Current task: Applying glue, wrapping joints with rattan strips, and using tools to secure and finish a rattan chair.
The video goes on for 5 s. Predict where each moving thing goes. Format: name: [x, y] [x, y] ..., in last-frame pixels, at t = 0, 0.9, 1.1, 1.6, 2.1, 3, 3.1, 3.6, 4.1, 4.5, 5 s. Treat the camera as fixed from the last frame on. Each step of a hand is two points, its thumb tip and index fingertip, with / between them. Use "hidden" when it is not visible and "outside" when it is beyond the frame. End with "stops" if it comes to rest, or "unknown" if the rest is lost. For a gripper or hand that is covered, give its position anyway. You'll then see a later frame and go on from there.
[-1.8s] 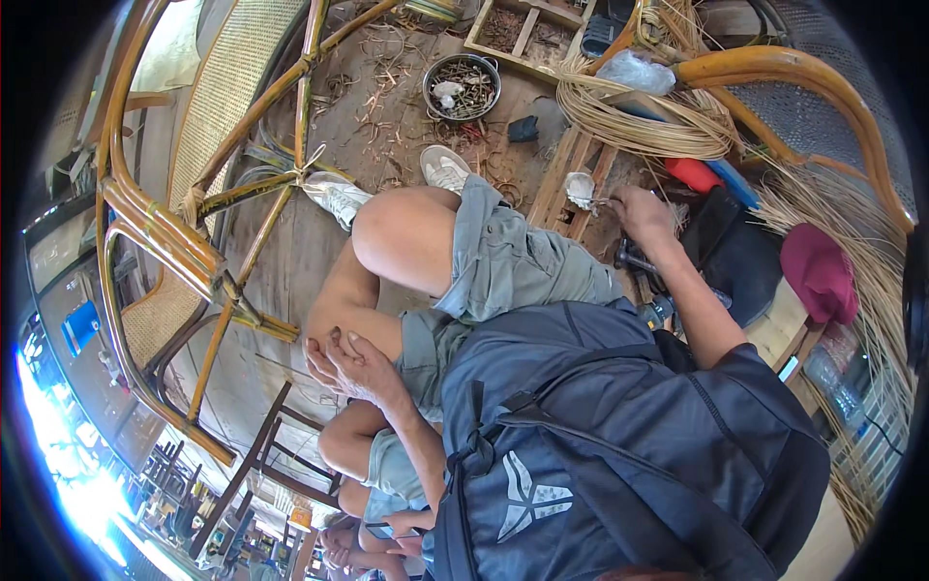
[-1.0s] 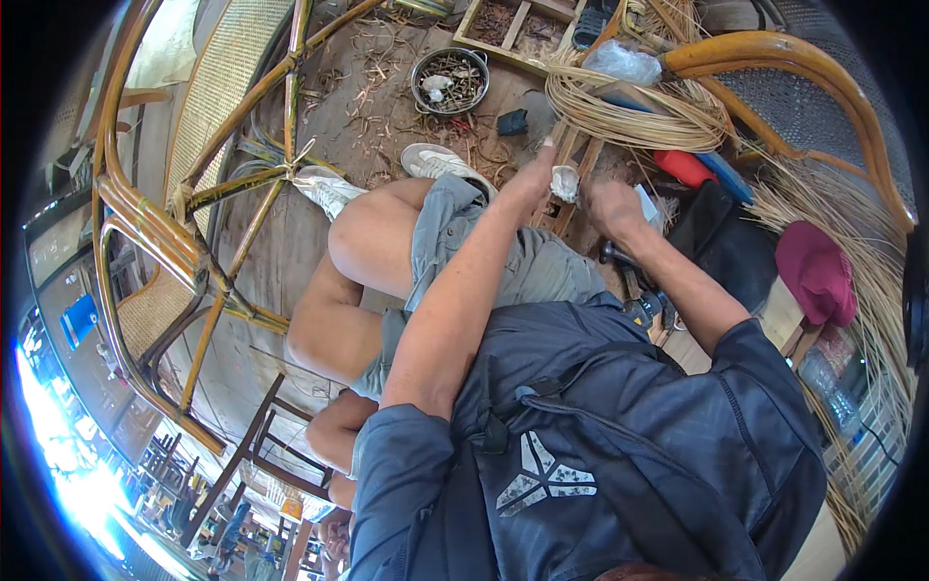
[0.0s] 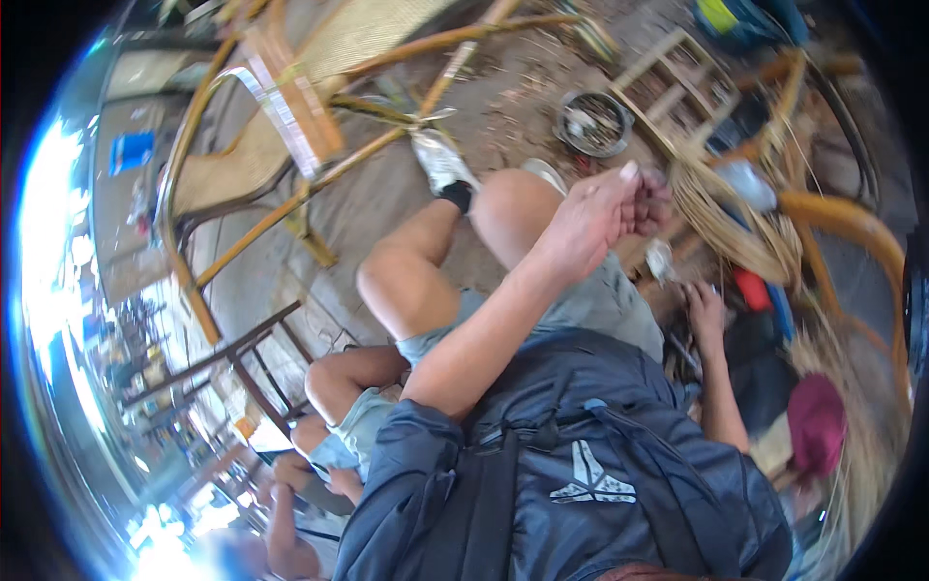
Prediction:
thin wooden glue stick: [679, 285] outside outside [234, 7] [253, 42] [273, 77] [275, 62] outside [675, 266] [673, 273] [682, 269]
left hand: [617, 165]/[645, 180] [367, 150]/[369, 139] [365, 139]/[385, 122] [356, 142]/[399, 117] [359, 133]/[395, 111] [366, 128]/[408, 110] [364, 129]/[407, 112] [365, 132]/[407, 112] [330, 142]/[359, 114] [324, 140]/[359, 112] [325, 140]/[350, 112]
right hand: [683, 288]/[683, 290] [474, 1]/outside outside outside [224, 29]/[248, 25] [270, 77]/[272, 65] [270, 67]/[275, 53] outside [676, 269]/[679, 260] [680, 266]/[678, 260] [695, 269]/[689, 270]

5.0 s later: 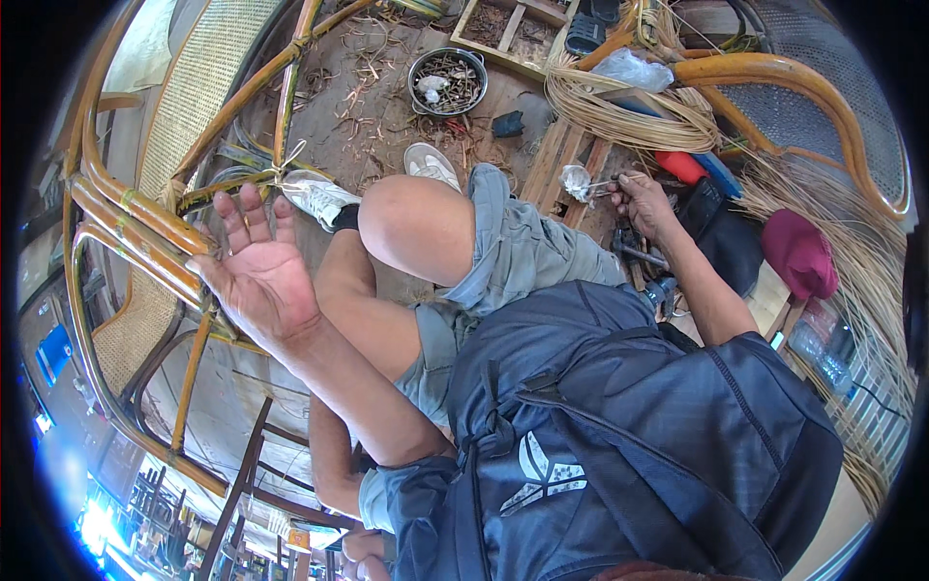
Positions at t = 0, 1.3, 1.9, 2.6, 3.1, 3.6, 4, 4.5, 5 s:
thin wooden glue stick: [607, 182] [137, 210] [164, 259] [181, 281] [122, 218] [182, 157] [162, 292] [612, 105] [586, 170]
left hand: [190, 266]/[199, 218] [222, 226]/[246, 195] [226, 224]/[242, 190] [225, 221]/[245, 182] [224, 225]/[255, 179] [228, 227]/[247, 191] [230, 235]/[250, 211] [194, 269]/[205, 214] [196, 278]/[224, 229]
right hand: [620, 176]/[614, 179] [115, 212]/[128, 199] [162, 251]/[165, 253] [173, 270]/[172, 281] [102, 211]/[112, 208] [152, 130]/[160, 135] [148, 288]/[155, 276] [606, 119]/[604, 119] [582, 173]/[583, 173]

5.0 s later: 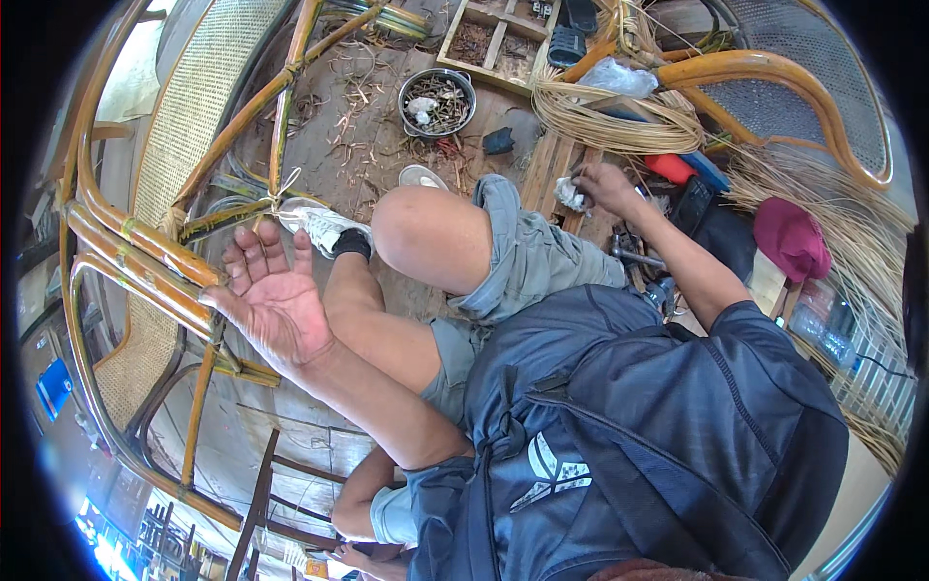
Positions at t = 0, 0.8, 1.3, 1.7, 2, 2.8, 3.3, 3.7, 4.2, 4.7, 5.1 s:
thin wooden glue stick: [579, 177] [608, 151] [193, 97] [136, 258] [149, 288] [177, 297] [424, 41] [603, 171] [586, 180] [591, 186] [604, 182]
left hand: [203, 302]/[230, 251] [236, 285]/[250, 259] [242, 249]/[271, 225] [247, 247]/[275, 224] [242, 246]/[268, 223] [244, 243]/[273, 234] [235, 258]/[259, 238] [217, 283]/[239, 250] [213, 290]/[233, 255] [214, 291]/[235, 254] [229, 279]/[250, 249]
right hand: [575, 180]/[576, 181] [620, 130]/[622, 139] [145, 40]/[151, 59] [110, 261]/[129, 244] [138, 291]/[145, 280] [166, 277]/[176, 294] [455, 6]/[442, 12] [603, 171]/[603, 168] [587, 178]/[582, 176] [608, 178]/[601, 179] [621, 163]/[617, 169]

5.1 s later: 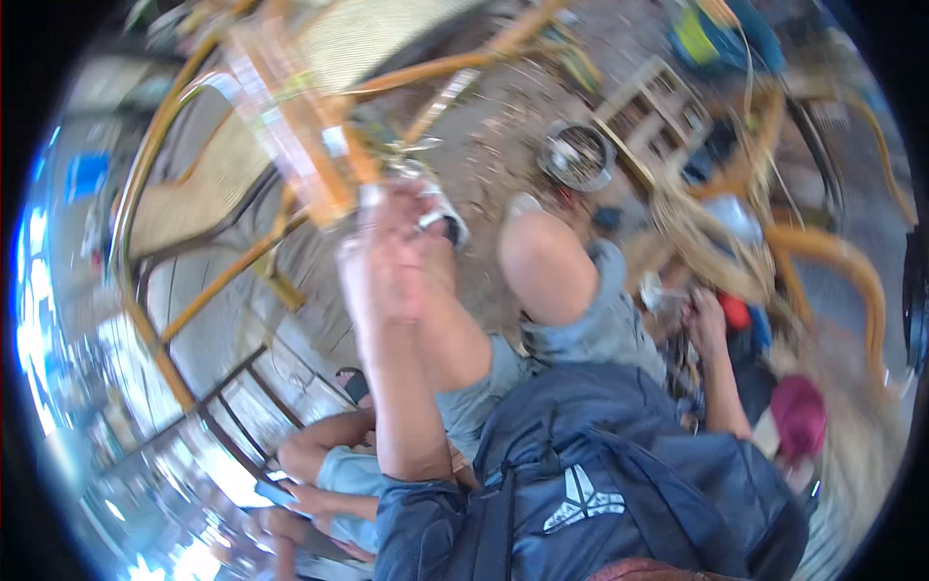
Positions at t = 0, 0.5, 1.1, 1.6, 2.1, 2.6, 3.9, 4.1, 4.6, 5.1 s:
thin wooden glue stick: [676, 296] outside [299, 41] [286, 81] [291, 103] [689, 169] hidden hidden [491, 36] [337, 65]
left hand: [375, 194]/[403, 182] [391, 183]/[426, 176] [405, 175]/[446, 174] [404, 177]/[439, 175] [405, 177]/[437, 173] [381, 185]/[413, 175] [369, 197]/[402, 182] [378, 191]/[407, 183] [402, 173]/[434, 169] [410, 174]/[437, 171]
right hand: [697, 288]/[692, 291] outside [280, 27]/[295, 28] [289, 70]/[283, 81] [303, 73]/[294, 89] [720, 162]/[706, 155] [684, 288]/[677, 294] [695, 283]/[690, 289] outside [320, 44]/[328, 43]

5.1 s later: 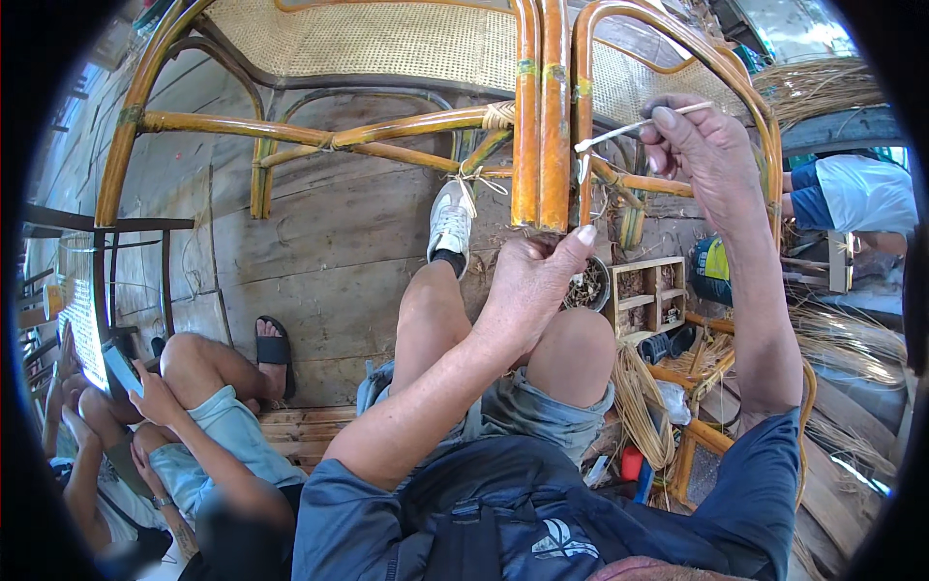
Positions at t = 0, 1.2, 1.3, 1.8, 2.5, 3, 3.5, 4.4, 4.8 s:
thin wooden glue stick: [639, 126] [590, 183] [589, 165] [587, 198] [606, 204] [705, 221] [635, 422] [586, 427] [595, 428]
left hand: [587, 234]/[586, 245] [592, 236]/[592, 256] [591, 239]/[590, 258] [591, 234]/[594, 246] [591, 236]/[599, 252] [583, 233]/[591, 255] [560, 214]/[558, 220] [550, 208]/[552, 215] [552, 209]/[554, 216]
right hand: [661, 111]/[646, 106] [632, 222]/[602, 194] [633, 214]/[601, 188] [635, 243]/[609, 216] [657, 237]/[631, 213] [744, 244]/[724, 224] [630, 416]/[627, 414] [588, 426]/[585, 424] [608, 430]/[600, 427]

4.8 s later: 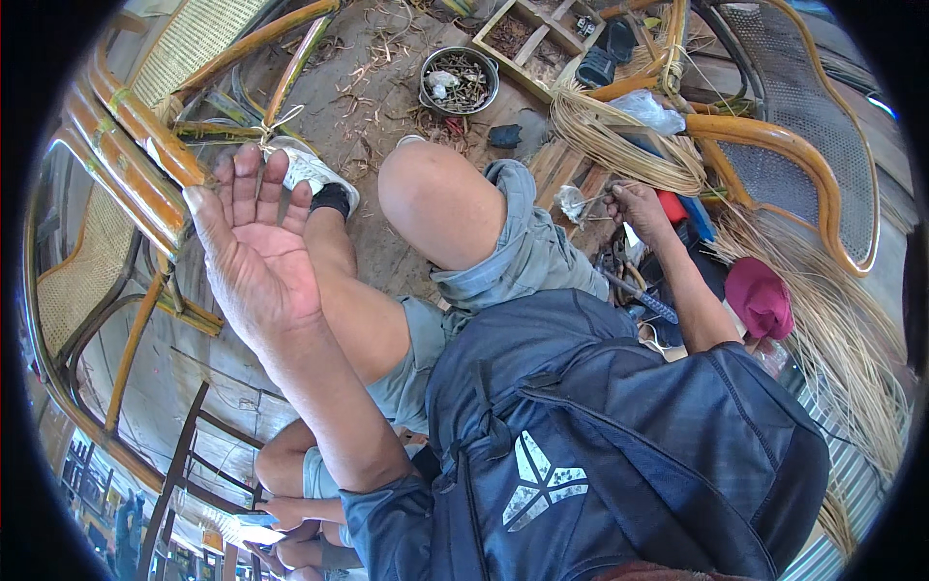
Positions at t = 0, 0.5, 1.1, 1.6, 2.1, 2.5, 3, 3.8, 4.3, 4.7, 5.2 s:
thin wooden glue stick: [598, 196] [516, 6] [131, 146] [155, 206] [166, 204] outside [606, 167] hidden hidden hidden hidden
hammer with dark wrapped handle: [637, 295] [637, 295] [637, 295] [637, 295] [637, 295] [637, 295] [637, 295] [659, 311] [842, 311] [525, 132] [409, 229]
left hand: [190, 199]/[229, 164] [221, 178]/[258, 153] [240, 150]/[282, 130] [240, 156]/[278, 132] [237, 162]/[277, 148] [245, 167]/[278, 157] [194, 203]/[222, 179] [227, 284]/[232, 275] [120, 195]/[95, 228] [147, 99]/[121, 165] [111, 200]/[128, 219]
right hand: [611, 188]/[602, 191] outside [109, 145]/[133, 131] [154, 171]/[151, 193] [183, 161]/[181, 199] outside [606, 167]/[605, 178] [614, 285]/[616, 265] [656, 215]/[615, 175] [428, 154]/[379, 119] [375, 220]/[358, 217]

